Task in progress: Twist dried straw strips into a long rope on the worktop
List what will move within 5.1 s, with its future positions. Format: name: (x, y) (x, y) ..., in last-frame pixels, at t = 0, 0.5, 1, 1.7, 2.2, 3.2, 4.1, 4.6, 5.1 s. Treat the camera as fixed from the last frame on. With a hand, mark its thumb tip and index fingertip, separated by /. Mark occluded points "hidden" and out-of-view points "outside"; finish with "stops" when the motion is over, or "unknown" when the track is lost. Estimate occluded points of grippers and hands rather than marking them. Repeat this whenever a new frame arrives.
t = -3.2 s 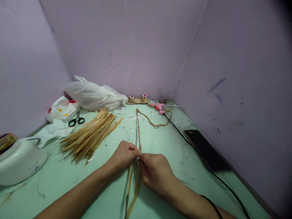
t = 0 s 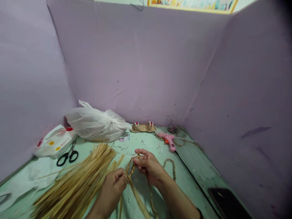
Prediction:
braided straw rope: (136, 162) (150, 158) (145, 156) (136, 151) (140, 162) (143, 164) (146, 158) (144, 151) (144, 155)
left hand: (128, 176)/(121, 186) (117, 162)/(117, 169) (111, 170)/(107, 179) (137, 178)/(140, 176) (127, 159)/(128, 164) (131, 159)/(133, 164) unknown
right hand: (134, 159)/(137, 151) (168, 143)/(168, 142) (136, 160)/(131, 165) (135, 154)/(135, 158) (140, 159)/(140, 155) (143, 157)/(144, 159) (143, 140)/(143, 142) (144, 152)/(145, 154) (147, 166)/(146, 170)

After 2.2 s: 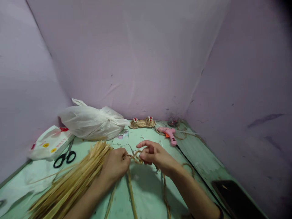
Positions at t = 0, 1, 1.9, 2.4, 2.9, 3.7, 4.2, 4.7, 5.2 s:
braided straw rope: (139, 160) (143, 161) (146, 154) (144, 147) (144, 151) (157, 147) (155, 151) (153, 153) (153, 139)
right hand: (138, 157)/(138, 153) (142, 154)/(144, 156) (143, 136)/(143, 138) (144, 149)/(145, 151) (147, 163)/(146, 166) (168, 152)/(167, 155) (167, 157)/(164, 154) (158, 143)/(152, 133) (185, 125)/(186, 123)

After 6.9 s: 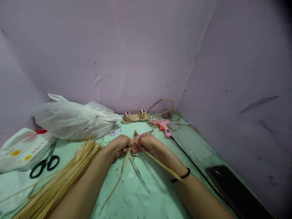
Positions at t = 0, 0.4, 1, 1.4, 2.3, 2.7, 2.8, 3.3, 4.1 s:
left hand: (133, 145)/(133, 147) (134, 145)/(132, 148) (133, 144)/(131, 148) (139, 156)/(139, 154) (136, 144)/(135, 144) (136, 143)/(132, 143) (135, 143)/(131, 143) (135, 142)/(132, 143) (141, 154)/(141, 152)
right hand: (137, 145)/(136, 142) (136, 143)/(137, 144) (137, 143)/(136, 143) (137, 145)/(137, 142) (139, 145)/(138, 144) (135, 147)/(138, 147) (134, 149)/(136, 150) (139, 136)/(139, 139) (137, 146)/(136, 146)

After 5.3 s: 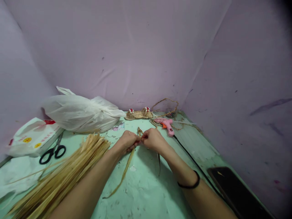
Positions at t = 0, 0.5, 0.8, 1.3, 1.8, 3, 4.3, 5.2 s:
left hand: (139, 141)/(137, 143) (137, 142)/(135, 142) (137, 140)/(134, 141) (134, 145)/(133, 147) (143, 154)/(146, 152) (100, 124)/(98, 124) (50, 100)/(51, 94) (139, 145)/(139, 146)
right hand: (143, 142)/(141, 143) (137, 149)/(136, 148) unknown

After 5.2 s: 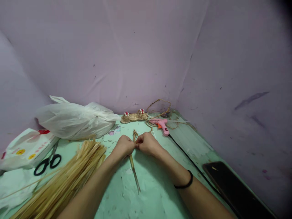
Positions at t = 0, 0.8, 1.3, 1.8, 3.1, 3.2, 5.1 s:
left hand: (134, 147)/(134, 149) (132, 147)/(130, 147) (130, 149)/(129, 152) (136, 150)/(135, 150) (137, 147)/(132, 148) (136, 147)/(132, 147) unknown
right hand: (138, 146)/(135, 146) (134, 146)/(134, 148) (134, 147)/(135, 149) (135, 149)/(135, 148) (139, 148)/(140, 150) (139, 149)/(139, 151) (133, 147)/(135, 148)

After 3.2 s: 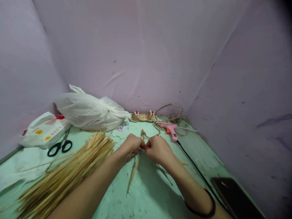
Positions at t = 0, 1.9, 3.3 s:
right hand: (147, 149)/(147, 151) (142, 146)/(144, 148) (143, 150)/(142, 150)

